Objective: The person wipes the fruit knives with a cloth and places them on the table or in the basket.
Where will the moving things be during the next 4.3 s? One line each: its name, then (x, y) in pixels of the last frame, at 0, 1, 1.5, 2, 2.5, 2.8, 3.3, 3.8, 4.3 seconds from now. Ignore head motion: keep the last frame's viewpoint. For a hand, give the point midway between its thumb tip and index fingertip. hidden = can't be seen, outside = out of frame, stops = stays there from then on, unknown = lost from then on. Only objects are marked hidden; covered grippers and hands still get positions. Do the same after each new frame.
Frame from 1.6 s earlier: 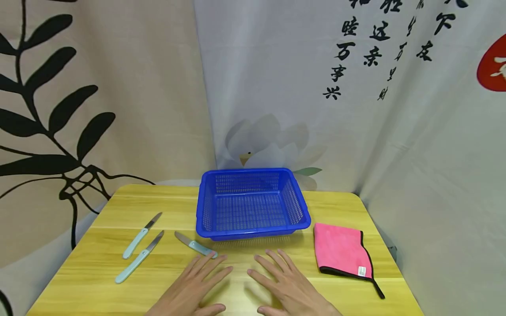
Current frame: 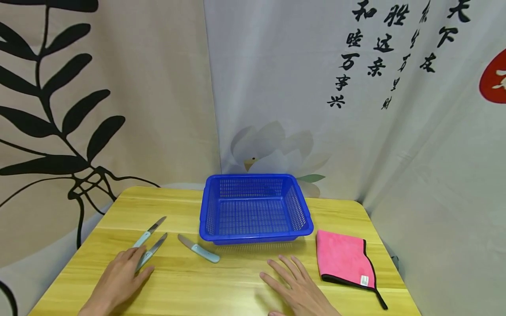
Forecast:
fruit knife with light blue handle: (145, 257) (151, 257) (163, 267) (188, 273) (204, 278) (211, 278) (215, 277) (219, 274) (217, 268)
pink cloth with black trim: (345, 260) (345, 260) (345, 260) (345, 260) (342, 257) (341, 258) (336, 259) (332, 261) (353, 260)
left hand: (146, 256) (145, 259) (160, 267) (184, 273) (200, 278) (205, 277) (211, 276) (216, 273) (217, 267)
right hand: (259, 291) (275, 286) (302, 270) (318, 253) (320, 251) (320, 253) (318, 254) (319, 253) (342, 251)

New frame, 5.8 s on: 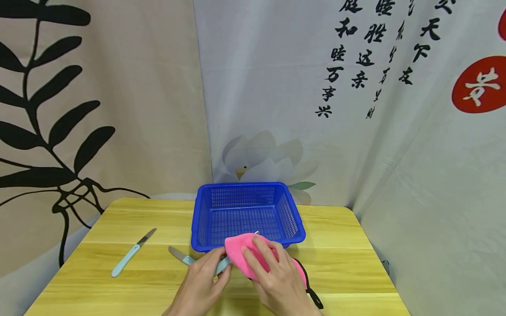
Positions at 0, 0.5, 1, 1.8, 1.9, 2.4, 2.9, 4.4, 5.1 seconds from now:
pink cloth with black trim: (258, 259) (259, 260) (269, 254) (289, 241) (287, 242) (264, 254) (260, 257) (288, 240) (263, 256)
right hand: (244, 258) (245, 261) (255, 254) (274, 239) (273, 240) (251, 258) (245, 261) (274, 239) (250, 261)

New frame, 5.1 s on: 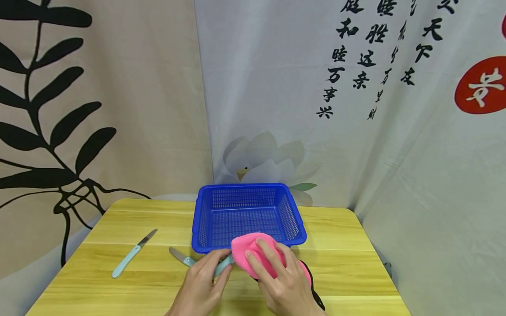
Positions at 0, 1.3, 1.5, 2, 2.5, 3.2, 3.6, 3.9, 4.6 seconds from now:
pink cloth with black trim: (263, 258) (277, 247) (282, 244) (282, 244) (262, 260) (270, 254) (275, 250) (278, 248) (272, 251)
right hand: (251, 262) (263, 249) (268, 244) (269, 246) (250, 264) (256, 256) (261, 252) (264, 248) (261, 254)

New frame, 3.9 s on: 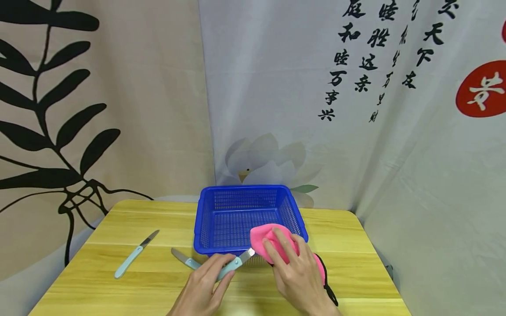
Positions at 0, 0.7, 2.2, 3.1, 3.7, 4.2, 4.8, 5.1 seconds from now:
fruit knife with light blue handle: (233, 264) (233, 263) (230, 266) (231, 265) (230, 279) (238, 272) stops
pink cloth with black trim: (280, 248) (275, 251) (277, 250) (287, 245) (263, 261) (271, 252) (286, 242) (283, 245)
right hand: (267, 249) (263, 255) (264, 251) (278, 246) (250, 267) (257, 257) (274, 243) (272, 248)

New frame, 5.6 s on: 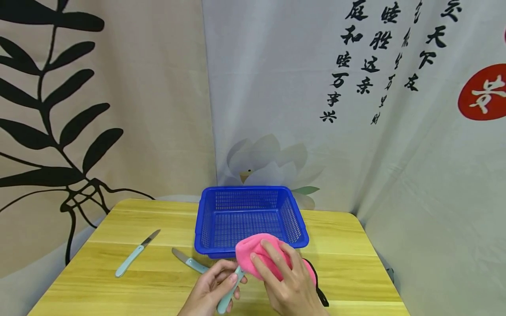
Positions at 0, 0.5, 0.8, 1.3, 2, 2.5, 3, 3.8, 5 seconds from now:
pink cloth with black trim: (269, 259) (278, 249) (281, 246) (287, 241) (268, 256) (278, 247) (286, 243) (270, 256) (266, 262)
right hand: (254, 264) (264, 253) (269, 248) (275, 245) (255, 261) (265, 250) (274, 247) (255, 261) (254, 267)

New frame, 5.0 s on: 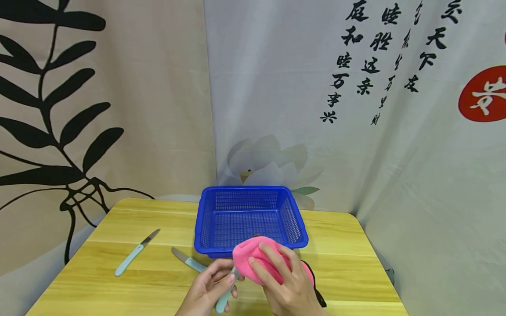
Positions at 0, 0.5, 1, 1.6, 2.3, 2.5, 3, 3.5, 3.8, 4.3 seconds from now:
fruit knife with light blue handle: (234, 275) (238, 275) (238, 281) (230, 261) (231, 229) (234, 226) (241, 216) (237, 223) stops
pink cloth with black trim: (266, 262) (272, 256) (284, 248) (300, 250) (306, 257) (307, 258) (306, 258) (305, 258) (302, 260) (298, 261)
left hand: (234, 270) (237, 273) (235, 278) (228, 261) (232, 227) (234, 224) (236, 217) (239, 216) (238, 222) (214, 225)
right hand: (253, 267) (258, 261) (271, 251) (290, 252) (296, 260) (298, 261) (297, 262) (295, 262) (293, 263) (288, 264)

